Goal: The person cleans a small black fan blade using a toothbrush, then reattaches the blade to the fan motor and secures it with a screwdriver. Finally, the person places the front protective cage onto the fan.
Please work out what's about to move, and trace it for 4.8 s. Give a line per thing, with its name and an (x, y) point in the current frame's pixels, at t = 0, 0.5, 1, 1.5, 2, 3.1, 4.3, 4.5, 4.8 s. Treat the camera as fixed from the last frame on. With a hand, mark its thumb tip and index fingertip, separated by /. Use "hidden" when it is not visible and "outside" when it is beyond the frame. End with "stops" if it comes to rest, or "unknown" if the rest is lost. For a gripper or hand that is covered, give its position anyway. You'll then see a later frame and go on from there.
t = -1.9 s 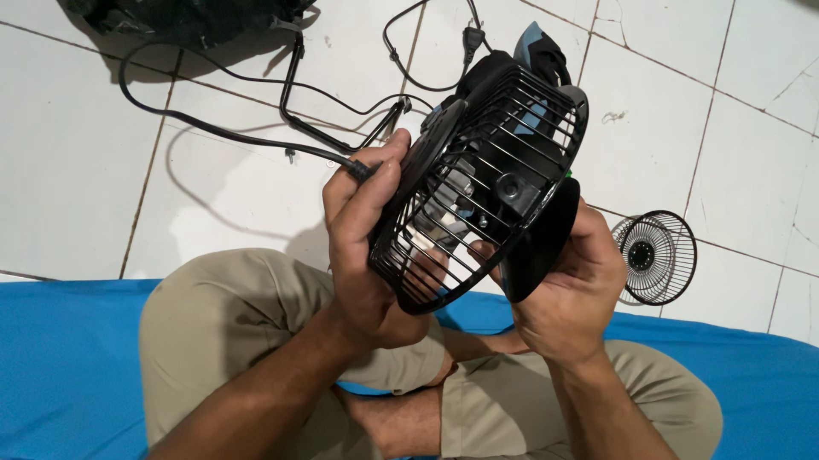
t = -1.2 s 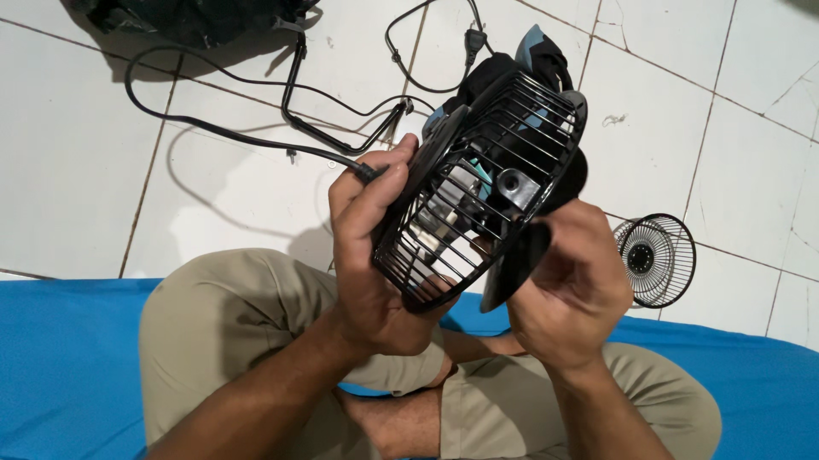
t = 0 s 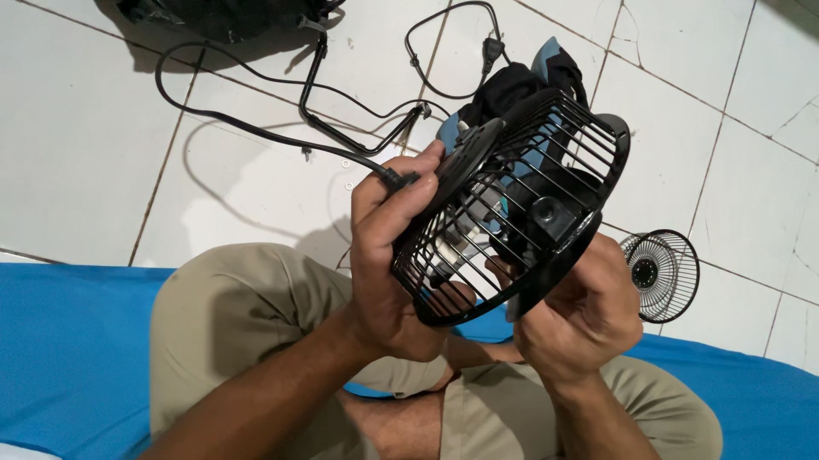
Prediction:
black fan motor housing with rear cage: (504, 204) (510, 205) (516, 207) (522, 216) (521, 219) (509, 194) (499, 190) stops
black plastic fan blade: (552, 236) (559, 234) (556, 228) (565, 238) (563, 241) (551, 200) (540, 196) stops
left hand: (471, 283)/(423, 179) (490, 285)/(430, 181) (498, 296)/(434, 184) (512, 312)/(441, 201) (515, 324)/(443, 205) (512, 261)/(444, 170) (512, 256)/(434, 164) (512, 261)/(434, 162) (506, 264)/(429, 161)
right hand: (513, 261)/(553, 240) (504, 263)/(555, 239) (513, 261)/(551, 245) (512, 259)/(553, 233) (512, 258)/(545, 240) (517, 233)/(539, 218) (502, 241)/(528, 211) (503, 243)/(529, 210) (501, 241)/(531, 204)

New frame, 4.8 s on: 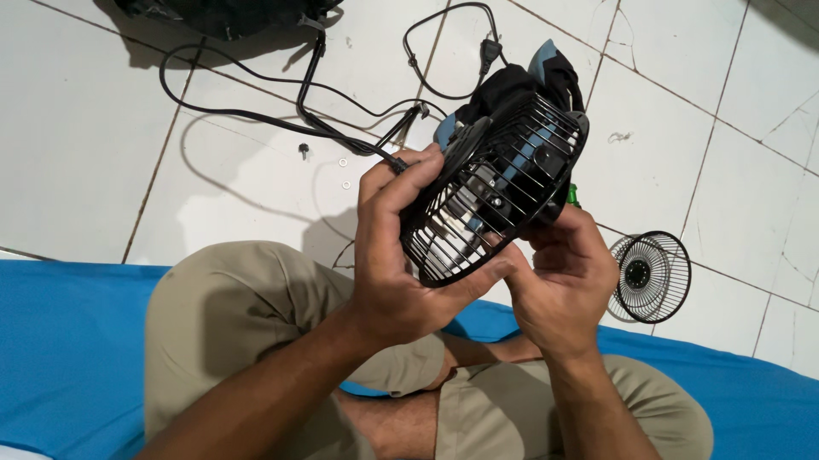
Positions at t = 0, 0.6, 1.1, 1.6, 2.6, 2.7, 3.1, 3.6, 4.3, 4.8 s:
black fan motor housing with rear cage: (493, 187) (490, 186) (479, 170) (477, 164) (479, 155) (478, 152) (493, 168) (522, 180) (492, 187) (490, 199)
black plastic fan blade: (532, 195) (525, 198) (507, 177) (491, 169) (485, 166) (484, 163) (491, 197) (522, 210) (502, 221) (512, 234)
left hand: (502, 263)/(426, 161) (492, 234)/(433, 160) (479, 223)/(425, 146) (455, 196)/(450, 145) (469, 222)/(442, 129) (469, 217)/(437, 126) (477, 244)/(452, 124) (451, 283)/(445, 121) (433, 238)/(458, 142) (436, 245)/(452, 155)
right hand: (496, 242)/(526, 206) (490, 242)/(540, 196) (573, 213)/(588, 189) (534, 207)/(571, 177) (541, 217)/(524, 196) (534, 220)/(521, 202) (567, 219)/(608, 160) (601, 227)/(635, 173) (496, 243)/(516, 220) (484, 250)/(510, 211)

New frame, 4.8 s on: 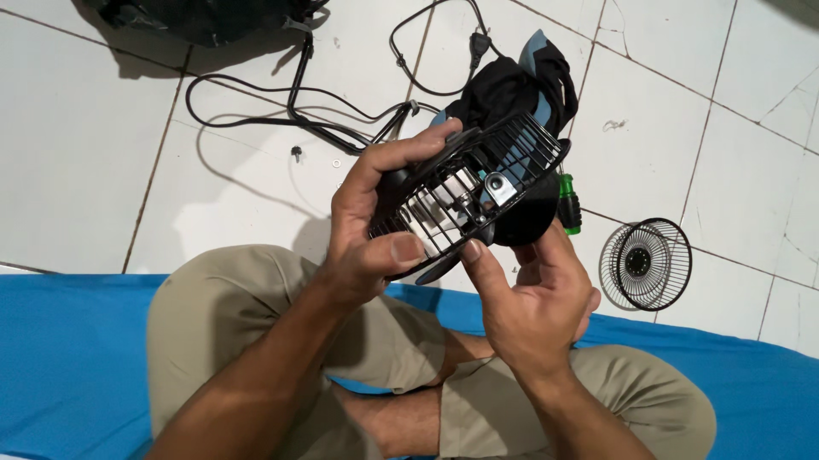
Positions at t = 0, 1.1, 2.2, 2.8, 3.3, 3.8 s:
black fan motor housing with rear cage: (467, 194) (458, 213) (460, 222) (460, 231) (461, 234) (464, 238)
black plastic fan blade: (496, 227) (492, 272) (495, 270) stops
left hand: (412, 244)/(428, 151) (342, 271)/(423, 163) (363, 286)/(427, 180) (375, 298)/(424, 194) (382, 301)/(425, 200) (383, 303)/(429, 207)
right hand: (469, 246)/(494, 204) (447, 287)/(503, 228) (457, 296)/(501, 234) (447, 288)/(494, 239) (446, 291)/(487, 248) (451, 289)/(494, 243)

